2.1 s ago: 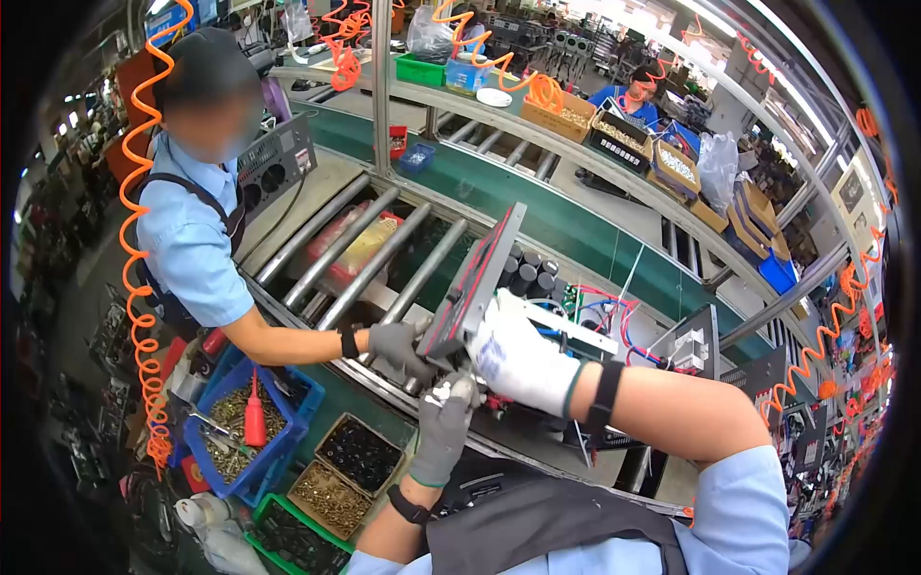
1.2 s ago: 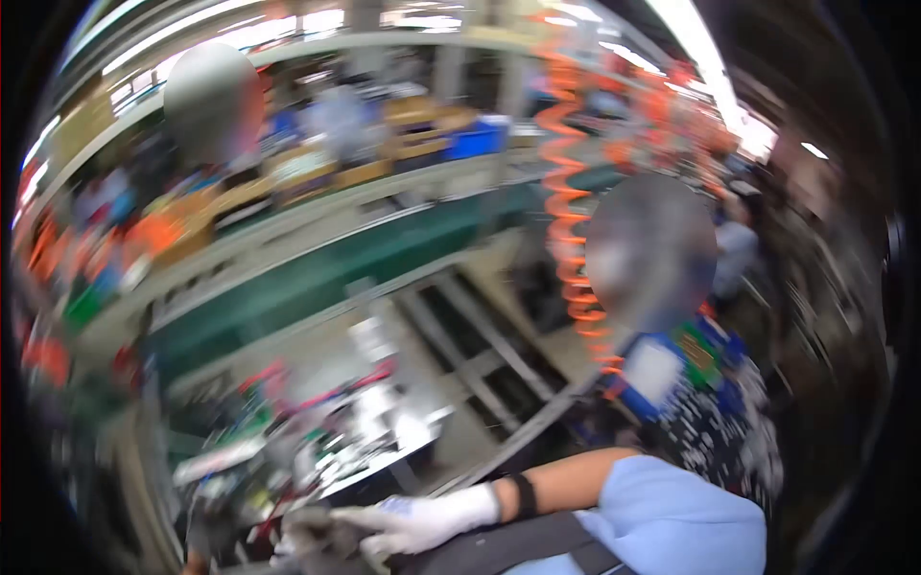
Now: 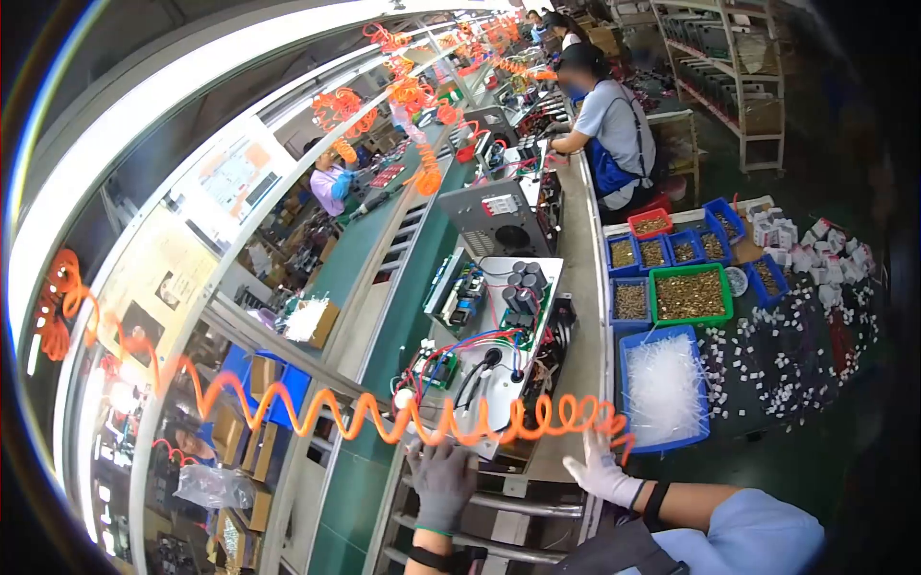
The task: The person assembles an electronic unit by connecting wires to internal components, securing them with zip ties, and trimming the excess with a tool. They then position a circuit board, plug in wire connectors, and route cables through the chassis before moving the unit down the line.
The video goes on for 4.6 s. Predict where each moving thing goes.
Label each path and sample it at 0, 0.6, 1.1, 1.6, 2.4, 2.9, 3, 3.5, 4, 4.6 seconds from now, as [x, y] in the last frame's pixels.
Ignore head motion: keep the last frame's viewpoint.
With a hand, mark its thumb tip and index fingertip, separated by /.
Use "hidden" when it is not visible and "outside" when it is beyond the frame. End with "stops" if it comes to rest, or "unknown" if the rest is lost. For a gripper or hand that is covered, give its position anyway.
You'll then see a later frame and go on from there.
open electronic chassis with copper coil and circuit boards: [482, 352] [476, 416] [461, 509] [463, 540] [481, 553] [478, 553] [460, 551] [428, 552] [448, 550] [447, 565]
left hand: [470, 457]/[464, 447] [454, 540]/[448, 538] outside outside outside outside outside outside outside outside
right hand: [566, 461]/[590, 418] [553, 503]/[547, 479] [545, 540]/[522, 527] [546, 471]/[535, 475] [524, 487]/[520, 491] [484, 524]/[476, 522] [455, 515]/[448, 513] [394, 475]/[396, 473] [387, 462]/[393, 462] [411, 502]/[417, 499]

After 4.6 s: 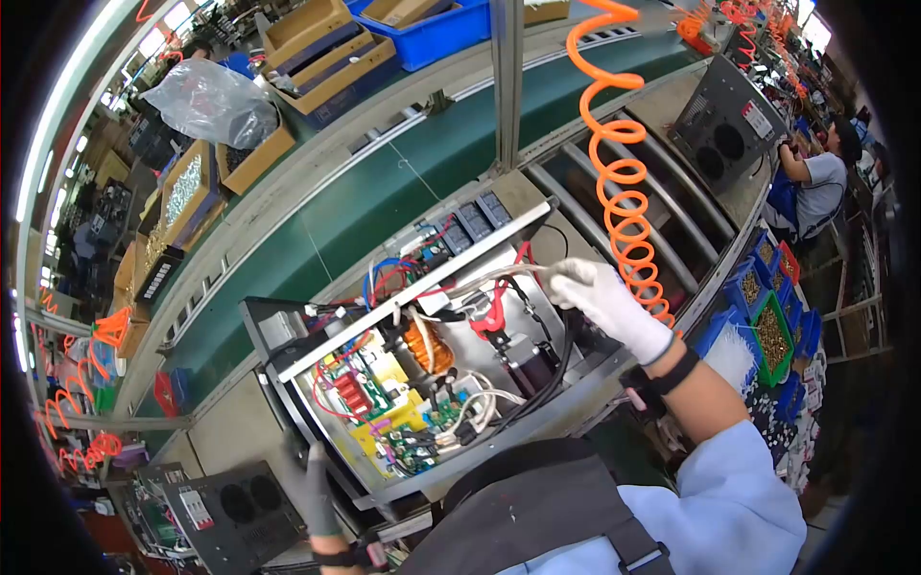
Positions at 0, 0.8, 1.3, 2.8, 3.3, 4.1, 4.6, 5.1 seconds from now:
black cable with white connector: [558, 309] [452, 317] [447, 321] [437, 320] [440, 323] hidden hidden hidden
left hand: [316, 451]/[295, 432] [484, 347]/[472, 329] [482, 355]/[477, 353] [442, 361]/[445, 337] [444, 360]/[445, 337] [439, 360]/[440, 342] [395, 399]/[403, 366] [448, 381]/[435, 352]
right hand: [556, 281]/[551, 277] [479, 316]/[461, 306] [467, 308]/[449, 314] [467, 332]/[453, 315] [475, 331]/[462, 320] [471, 328]/[466, 318] [460, 346]/[450, 327] [455, 339]/[447, 331]

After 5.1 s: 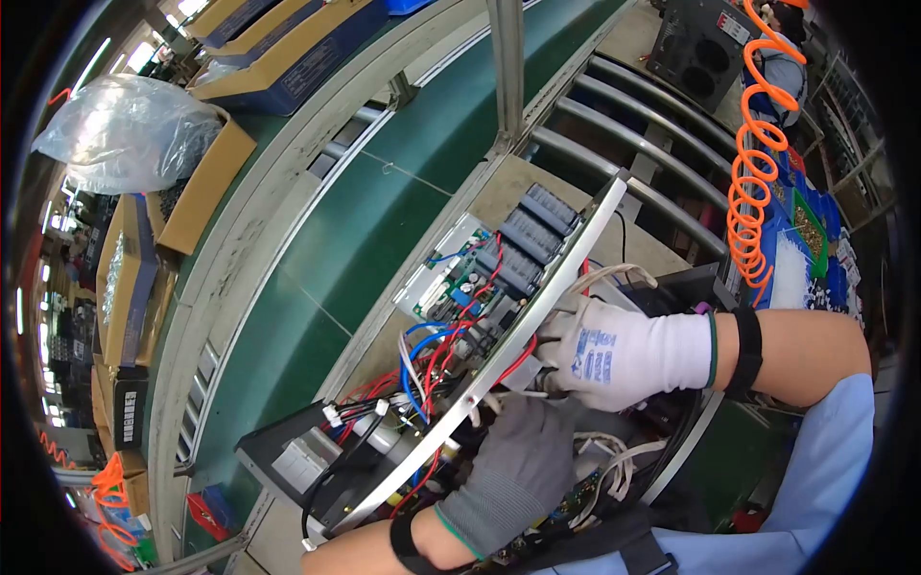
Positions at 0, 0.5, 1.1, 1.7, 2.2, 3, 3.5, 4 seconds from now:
open electronic chassis with copper coil and circuit boards: [504, 381] [504, 381] [504, 381] [477, 436] [480, 442] [504, 412] stops
left hand: [595, 451]/[560, 420] [573, 470]/[545, 434] [349, 534]/[376, 484] [366, 546]/[327, 521] [378, 557]/[342, 531] [509, 505]/[517, 461] [522, 501]/[518, 462] [525, 499]/[522, 461]
right hand: [577, 389]/[554, 380] [564, 412]/[559, 390] [547, 411]/[520, 405] [548, 422]/[539, 407] [560, 440]/[525, 417] [553, 429]/[538, 416] [546, 427]/[545, 406] [545, 442]/[540, 426]

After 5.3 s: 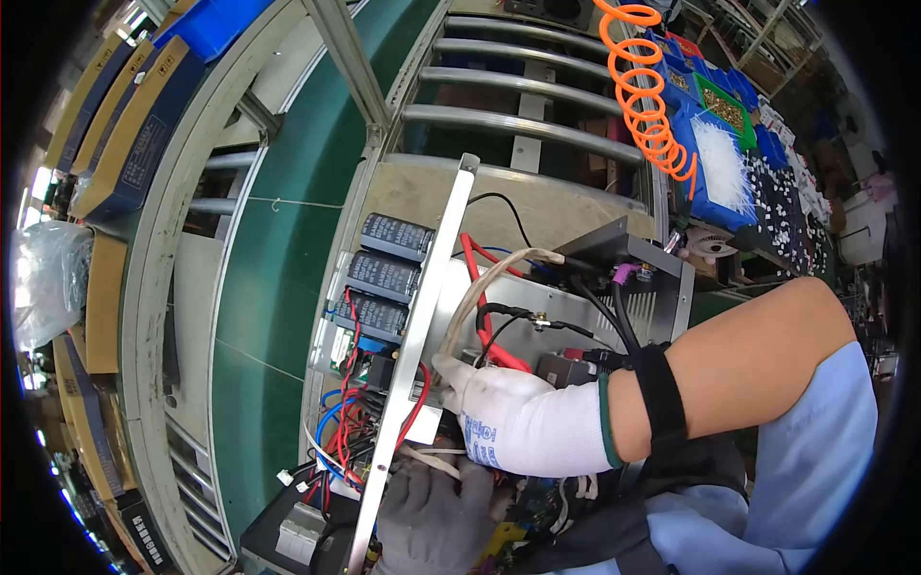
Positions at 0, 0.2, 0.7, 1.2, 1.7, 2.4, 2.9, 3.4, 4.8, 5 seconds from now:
open electronic chassis with copper coil and circuit boards: [460, 395] [460, 395] [460, 395] [460, 395] [460, 395] [460, 395] [460, 395] [460, 395] [467, 425] [474, 427]
black cable with white connector: hidden hidden hidden hidden hidden hidden hidden [427, 413] [297, 461] [285, 458]
left hand: [507, 497]/[475, 463] [508, 496]/[475, 465] [505, 502]/[474, 466] [498, 502]/[466, 468] [500, 505]/[470, 469] [483, 505]/[464, 469] [314, 520]/[298, 489] [352, 479]/[338, 457] [288, 478]/[271, 461] [265, 465]/[249, 448]
right hand: [506, 397]/[481, 393] [502, 412]/[490, 402] [505, 435]/[502, 401] [530, 437]/[514, 423] [519, 456]/[503, 411] [524, 423]/[512, 401] [506, 425]/[490, 410] [501, 436]/[475, 423] [654, 359]/[637, 317] [658, 357]/[644, 319]

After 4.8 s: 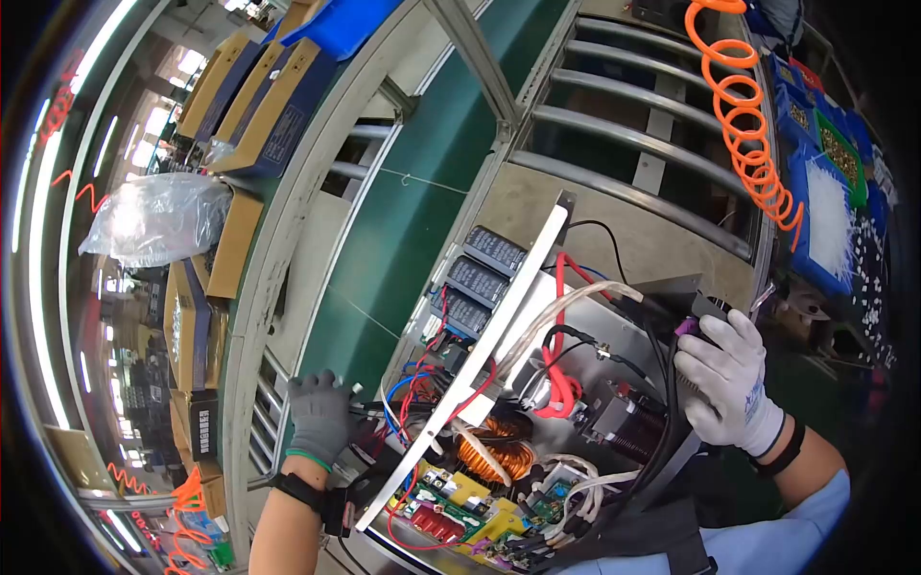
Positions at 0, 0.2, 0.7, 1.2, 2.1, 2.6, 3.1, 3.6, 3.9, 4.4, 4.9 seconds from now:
open electronic chassis with copper coil and circuit boards: [518, 410] [521, 414] [498, 414] [520, 415] [531, 401] [509, 438] [503, 442] [509, 419] stops
black cable with white connector: [371, 402] [361, 398] [369, 419] [373, 418] [339, 413] [333, 422] stops
left hand: [357, 414]/[349, 397] [341, 399]/[333, 383] [333, 420]/[334, 404] [355, 427]/[362, 412] [295, 409]/[294, 404] outside/[436, 553] [613, 563]/[564, 561] [618, 551]/[554, 553] [610, 544]/[552, 547] [616, 563]/[586, 560] [612, 541]/[587, 538]
right hand: [694, 405]/[690, 361] [698, 405]/[696, 364] [699, 404]/[695, 380] [697, 409]/[694, 384] [692, 410]/[686, 385] [693, 408]/[695, 396] [700, 420]/[692, 401] [609, 343]/[583, 313] [642, 373]/[609, 341] [818, 358]/[813, 320] [804, 231]/[806, 216]

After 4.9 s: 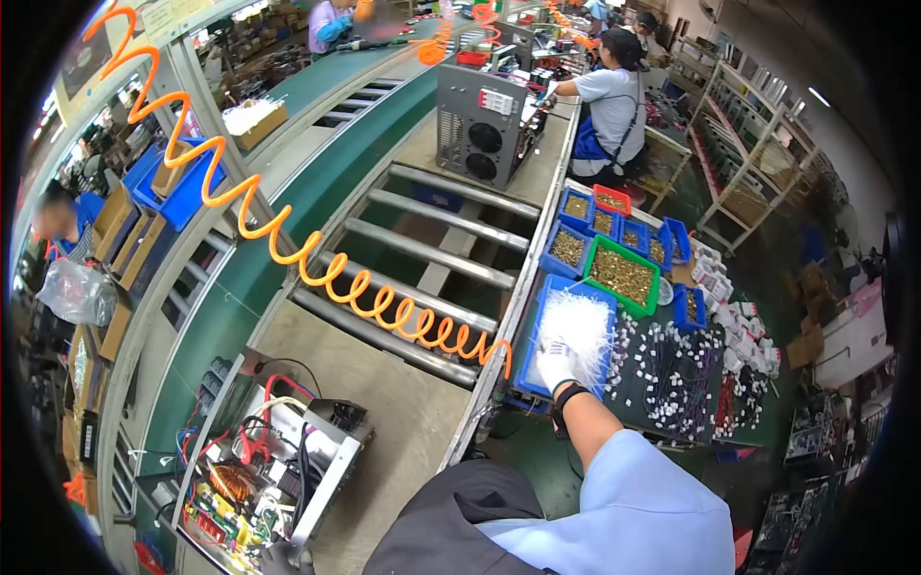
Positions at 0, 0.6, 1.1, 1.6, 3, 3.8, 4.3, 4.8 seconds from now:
white zip tie: hidden [510, 297] [237, 538] [198, 450] [200, 488] [208, 489] stops
left hand: [302, 552]/[286, 545] [297, 542]/[290, 529] [238, 553]/[258, 549] [200, 531]/[201, 525] [197, 500]/[201, 496] [214, 504]/[206, 494] [203, 503]/[202, 493] [211, 501]/[209, 494]
right hand: [536, 354]/[545, 340] [534, 337]/[529, 323] [250, 544]/[230, 529] [201, 438]/[202, 435] [200, 483]/[205, 477] stops

